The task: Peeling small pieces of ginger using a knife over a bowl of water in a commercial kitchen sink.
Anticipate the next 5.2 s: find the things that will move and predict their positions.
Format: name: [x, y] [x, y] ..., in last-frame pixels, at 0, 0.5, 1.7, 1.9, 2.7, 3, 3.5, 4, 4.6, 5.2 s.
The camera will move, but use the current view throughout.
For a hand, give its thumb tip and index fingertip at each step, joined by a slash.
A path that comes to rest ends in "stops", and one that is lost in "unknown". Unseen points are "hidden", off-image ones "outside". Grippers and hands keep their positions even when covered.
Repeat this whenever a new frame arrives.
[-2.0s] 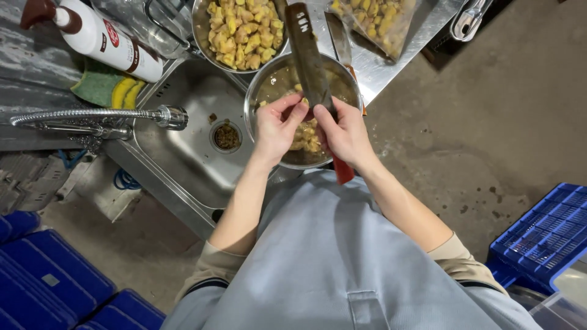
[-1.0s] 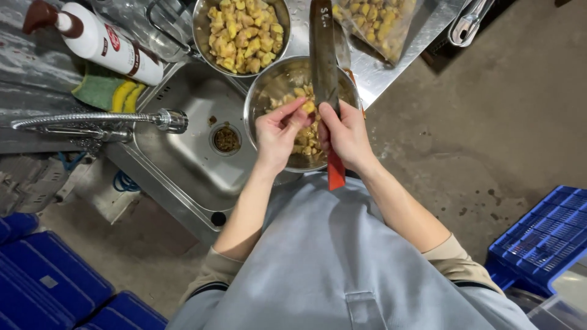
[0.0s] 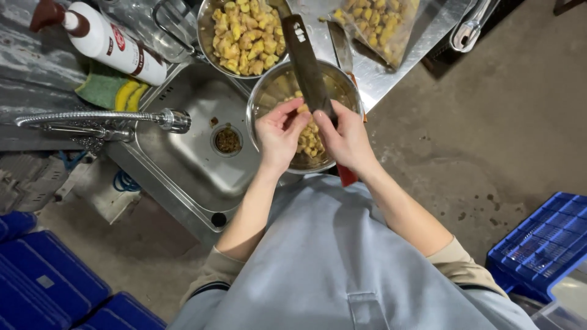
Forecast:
large knife with red handle: [317, 98] [332, 89] [326, 89] [324, 90] [329, 81] [335, 88] [334, 87] [325, 87] [324, 84] hidden
small yellow ginger piece: [303, 109] [311, 104] [309, 100] [306, 101] [311, 97] [307, 104] [310, 100] [304, 96] [306, 103] hidden
left hand: [310, 115]/[303, 100] [308, 108]/[305, 95] [308, 105]/[301, 93] [309, 105]/[298, 91] [310, 102]/[304, 87] [306, 108]/[301, 92] [308, 108]/[301, 94] [304, 102]/[297, 87] [301, 104]/[297, 91] [387, 159]/[385, 163]
right hand: [317, 109]/[319, 126] [326, 98]/[325, 120] [322, 103]/[322, 123] [318, 103]/[319, 123] [327, 95]/[326, 111] [329, 94]/[327, 109] [326, 98]/[325, 114] [321, 100]/[321, 123] [319, 98]/[314, 108] unknown

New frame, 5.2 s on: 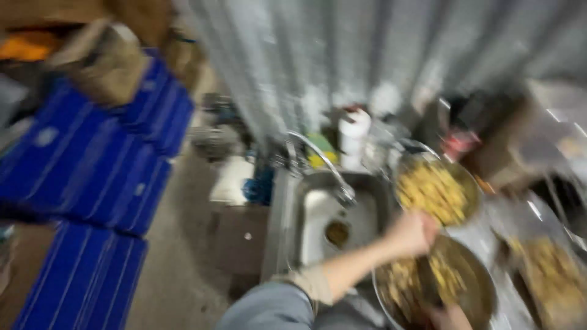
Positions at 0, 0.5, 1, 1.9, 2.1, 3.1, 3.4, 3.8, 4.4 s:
large knife with red handle: hidden hidden hidden [390, 168] [387, 169] [396, 172] [384, 171] [370, 180] [367, 176]
knobby ginger piece: hidden hidden hidden [362, 174] [361, 175] [364, 177] [361, 173] [360, 167] [357, 186]

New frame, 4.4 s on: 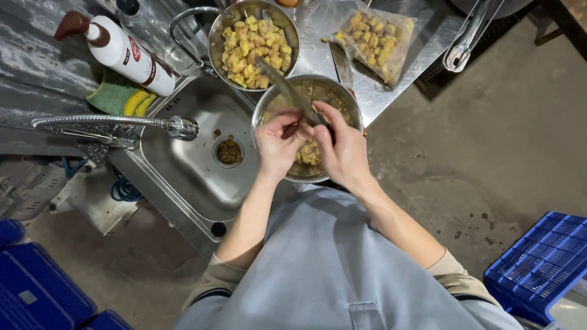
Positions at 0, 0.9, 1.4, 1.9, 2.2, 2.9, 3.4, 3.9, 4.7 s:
large knife with red handle: [312, 116] [314, 122] [330, 108] [334, 103] [322, 110] [328, 112] [332, 103] [323, 108] [333, 110]
knobby ginger piece: [305, 129] [303, 113] [301, 105] [310, 110] [304, 114] [310, 118] [311, 108] [306, 114] [312, 116]
left hand: [316, 128]/[304, 113] [304, 108]/[303, 102] [303, 111]/[300, 98] [307, 114]/[308, 100] [308, 119]/[302, 104] [311, 121]/[303, 108] [316, 116]/[305, 97] [309, 115]/[297, 92] [310, 122]/[301, 100]
right hand: [320, 127]/[316, 103] [326, 137]/[316, 102] [328, 122]/[320, 136] [331, 115]/[327, 135] [326, 118]/[325, 138] [328, 114]/[328, 144] [329, 110]/[330, 133] [322, 116]/[322, 139] [327, 111]/[327, 137]

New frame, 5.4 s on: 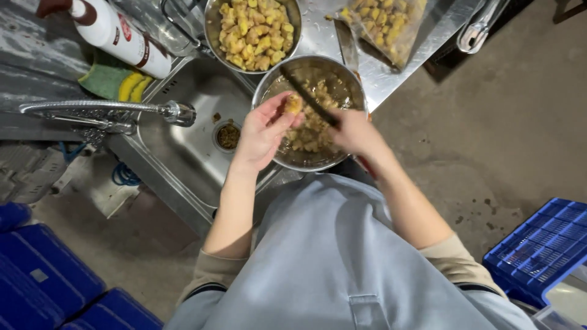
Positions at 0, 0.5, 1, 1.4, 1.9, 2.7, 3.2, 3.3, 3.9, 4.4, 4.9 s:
large knife with red handle: [330, 121] [331, 98] [342, 86] [342, 87] [343, 87] [338, 94] [329, 95] [334, 90] [339, 95] [326, 130] [340, 108]
knobby ginger piece: [293, 105] [316, 111] [320, 111] [318, 112] [317, 107] [311, 105] [311, 99] [315, 102] [314, 104] [258, 53] hidden
left hand: [296, 114]/[292, 92] [314, 114]/[315, 97] [327, 121]/[320, 97] [330, 122]/[319, 97] [329, 120]/[318, 95] [320, 112]/[315, 91] [322, 110]/[309, 86] [321, 111]/[309, 88] [326, 118]/[314, 90] [269, 56]/[251, 36] [311, 150]/[303, 107]
right hand: [327, 130]/[325, 117] [330, 104]/[334, 119] [336, 98]/[342, 123] [337, 98]/[339, 120] [338, 104]/[344, 132] [333, 110]/[337, 133] [330, 103]/[336, 127] [333, 98]/[338, 122] [333, 100]/[334, 117] [324, 133]/[331, 134] [340, 123]/[344, 120]

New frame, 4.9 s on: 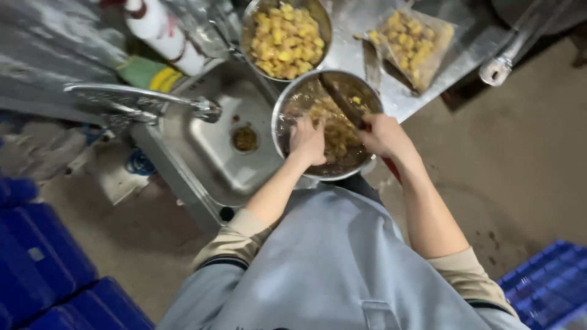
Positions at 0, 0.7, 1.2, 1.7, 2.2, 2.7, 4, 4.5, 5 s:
large knife with red handle: [360, 124] [361, 105] [377, 102] [363, 111] [363, 118] [354, 121] [354, 136] [365, 135] [369, 123]
branched ginger piece: hidden [331, 118] [343, 112] [339, 108] [341, 113] [340, 114] [312, 116] [328, 113] [327, 104]
left hand: [326, 161]/[324, 119] [341, 114]/[345, 100] [340, 117]/[342, 102] [344, 116]/[336, 96] [346, 118]/[339, 102] [347, 119]/[343, 108] [319, 132]/[320, 127] [341, 126]/[332, 104] [322, 102]/[325, 94]
right hand: [359, 138]/[362, 136] [346, 116]/[351, 114] [351, 114]/[359, 111] [364, 117]/[356, 124] [360, 121]/[355, 107] [355, 115]/[349, 116] [351, 142]/[354, 135] [358, 138]/[360, 135] [365, 127]/[362, 134]

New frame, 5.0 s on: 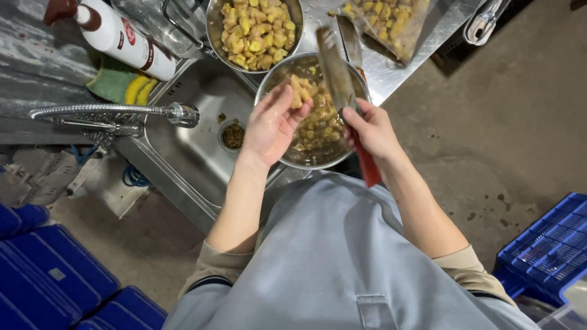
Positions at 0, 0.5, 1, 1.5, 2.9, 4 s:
large knife with red handle: [347, 105] [333, 90] [347, 86] [341, 92] [365, 116] [354, 114]
branched ginger piece: [298, 93] [312, 97] [312, 101] [310, 99] hidden hidden
left hand: [292, 92]/[295, 82] [311, 106]/[305, 90] [319, 107]/[311, 94] [320, 105]/[310, 87] [296, 97]/[299, 90] [328, 113]/[322, 108]
right hand: [344, 110]/[342, 118] [332, 100]/[334, 124] [340, 94]/[338, 113] [335, 102]/[336, 120] [357, 113]/[357, 122] [348, 113]/[346, 118]

